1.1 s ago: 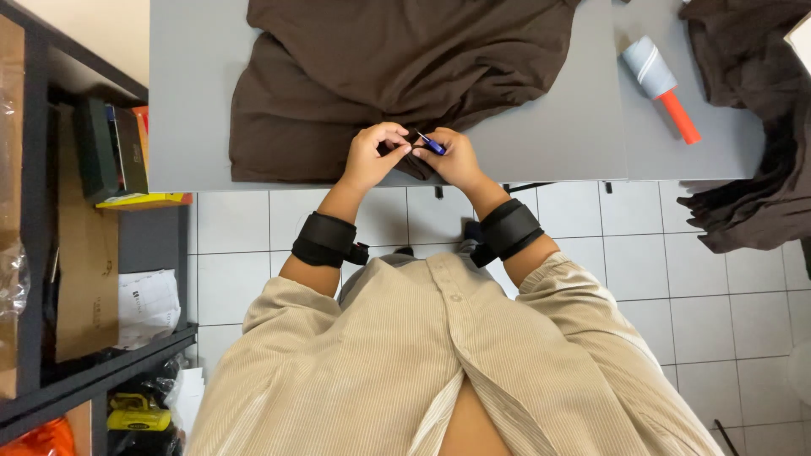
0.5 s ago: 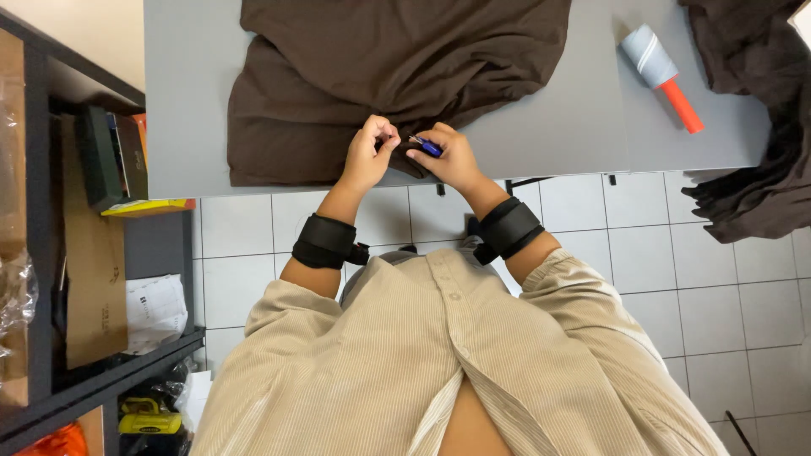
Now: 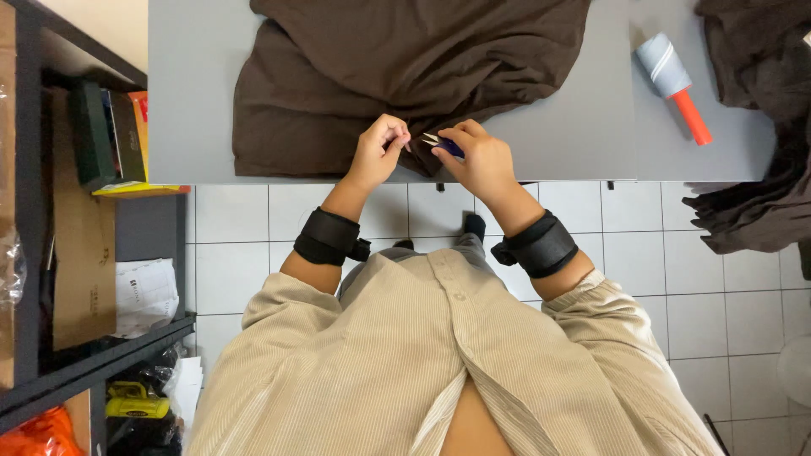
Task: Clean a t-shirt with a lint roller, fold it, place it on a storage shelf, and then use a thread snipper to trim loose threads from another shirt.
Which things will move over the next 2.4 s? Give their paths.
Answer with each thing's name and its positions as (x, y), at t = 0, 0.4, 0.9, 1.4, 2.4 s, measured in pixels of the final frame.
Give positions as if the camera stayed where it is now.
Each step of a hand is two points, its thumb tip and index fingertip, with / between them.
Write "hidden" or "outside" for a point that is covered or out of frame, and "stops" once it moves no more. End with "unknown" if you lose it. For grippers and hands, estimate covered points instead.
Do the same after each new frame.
blue thread snipper: (444, 143) (429, 142) (425, 139) (430, 139) (416, 139)
left hand: (407, 136)/(399, 137) (407, 137)/(397, 137) (408, 136)/(399, 138) (404, 130)/(390, 129) (403, 129)/(385, 125)
right hand: (434, 152)/(443, 135) (423, 151)/(429, 133) (421, 149)/(427, 137) (421, 145)/(429, 130) (412, 147)/(417, 136)

